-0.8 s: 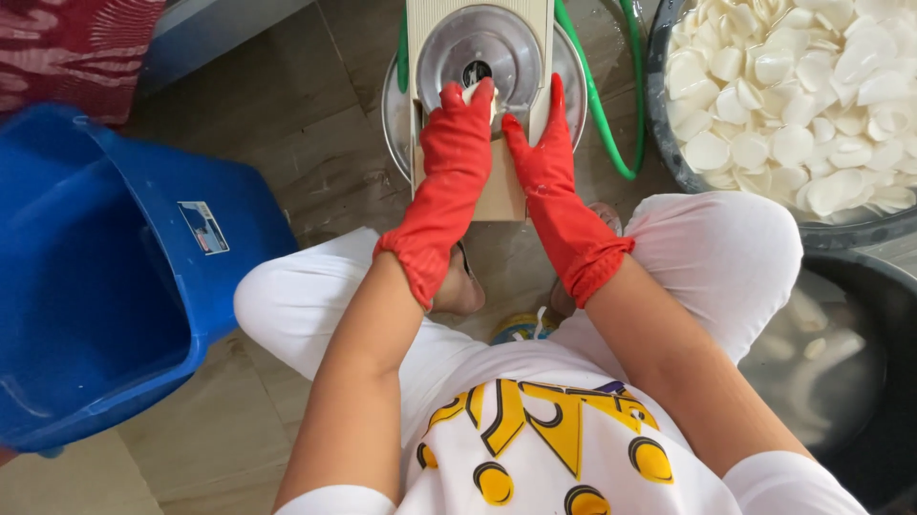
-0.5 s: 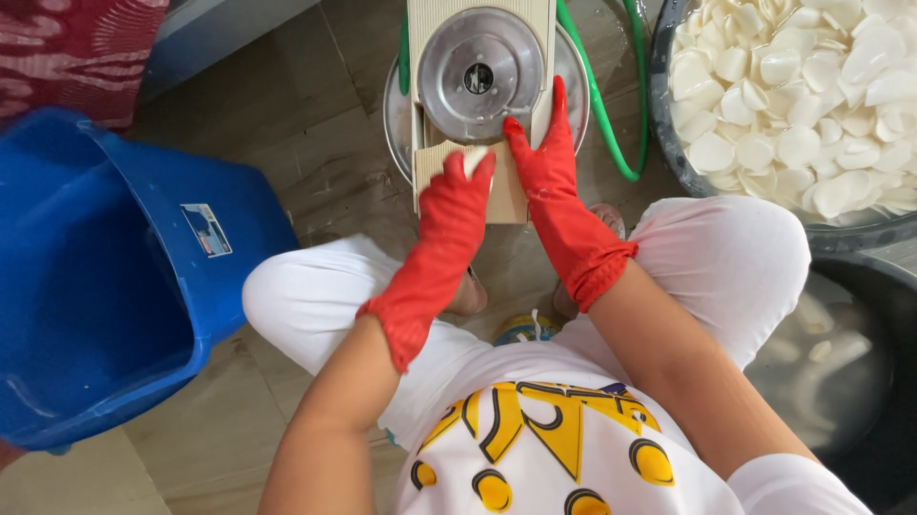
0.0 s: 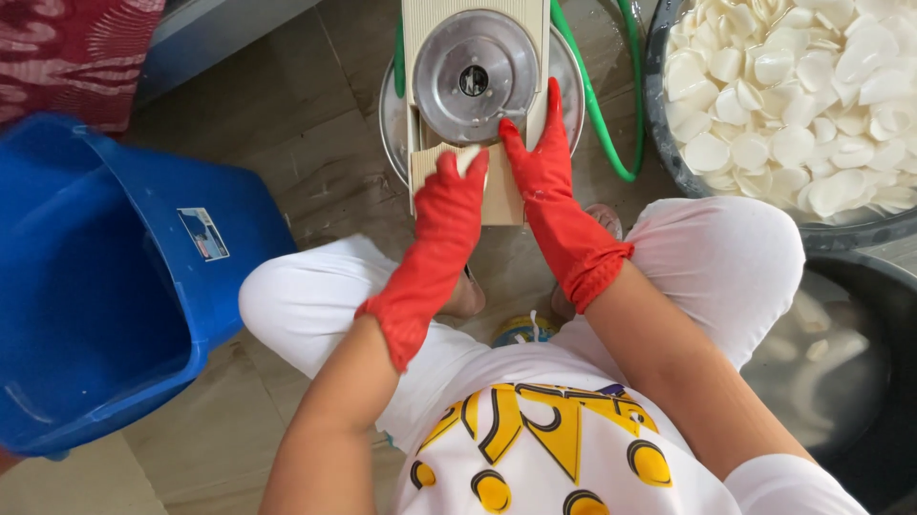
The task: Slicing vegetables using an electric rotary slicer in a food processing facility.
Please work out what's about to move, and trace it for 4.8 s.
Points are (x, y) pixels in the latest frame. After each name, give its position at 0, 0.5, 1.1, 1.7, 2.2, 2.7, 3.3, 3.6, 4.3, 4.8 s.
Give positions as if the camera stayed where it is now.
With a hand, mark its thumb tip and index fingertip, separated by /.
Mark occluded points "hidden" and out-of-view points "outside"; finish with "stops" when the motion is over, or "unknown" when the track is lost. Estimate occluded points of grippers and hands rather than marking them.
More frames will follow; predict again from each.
peeled white vegetable piece: (468, 160) (468, 156) (475, 123) (484, 138) (483, 112) (488, 112) (485, 154) (488, 113) (477, 171) (477, 163)
left hand: (481, 164)/(461, 151) (472, 170)/(470, 144) (481, 128)/(468, 121) (489, 165)/(473, 115) (490, 143)/(469, 93) (496, 138)/(476, 89) (489, 175)/(474, 129) (489, 142)/(475, 94) (487, 185)/(464, 139) (483, 177)/(465, 128)

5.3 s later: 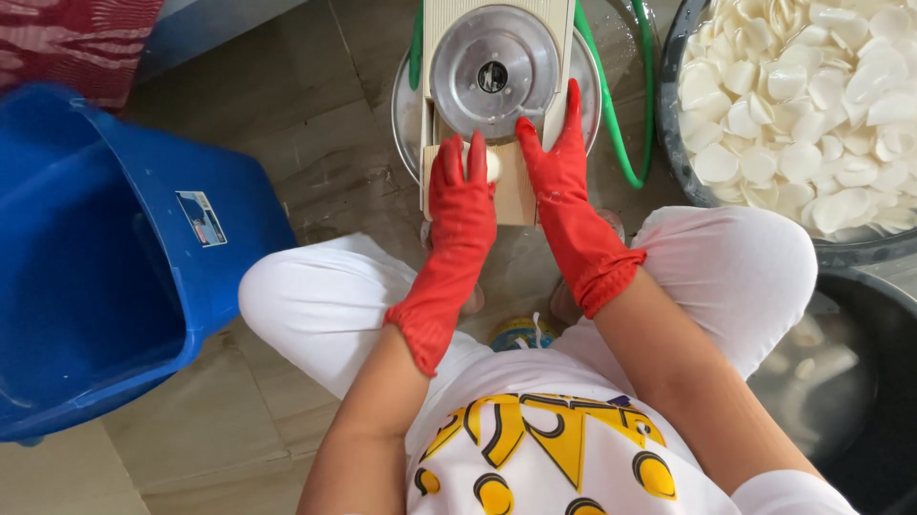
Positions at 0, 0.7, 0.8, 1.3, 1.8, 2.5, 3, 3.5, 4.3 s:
peeled white vegetable piece: (486, 166) (492, 102) (493, 111) (497, 110) (495, 108) (489, 162) (491, 168) (491, 171) (497, 98)
left hand: (490, 176)/(479, 128) (487, 123)/(483, 71) (488, 132)/(482, 78) (490, 131)/(486, 76) (490, 130)/(488, 74) (491, 176)/(492, 127) (488, 178)/(496, 135) (495, 177)/(497, 134) (495, 125)/(499, 70)

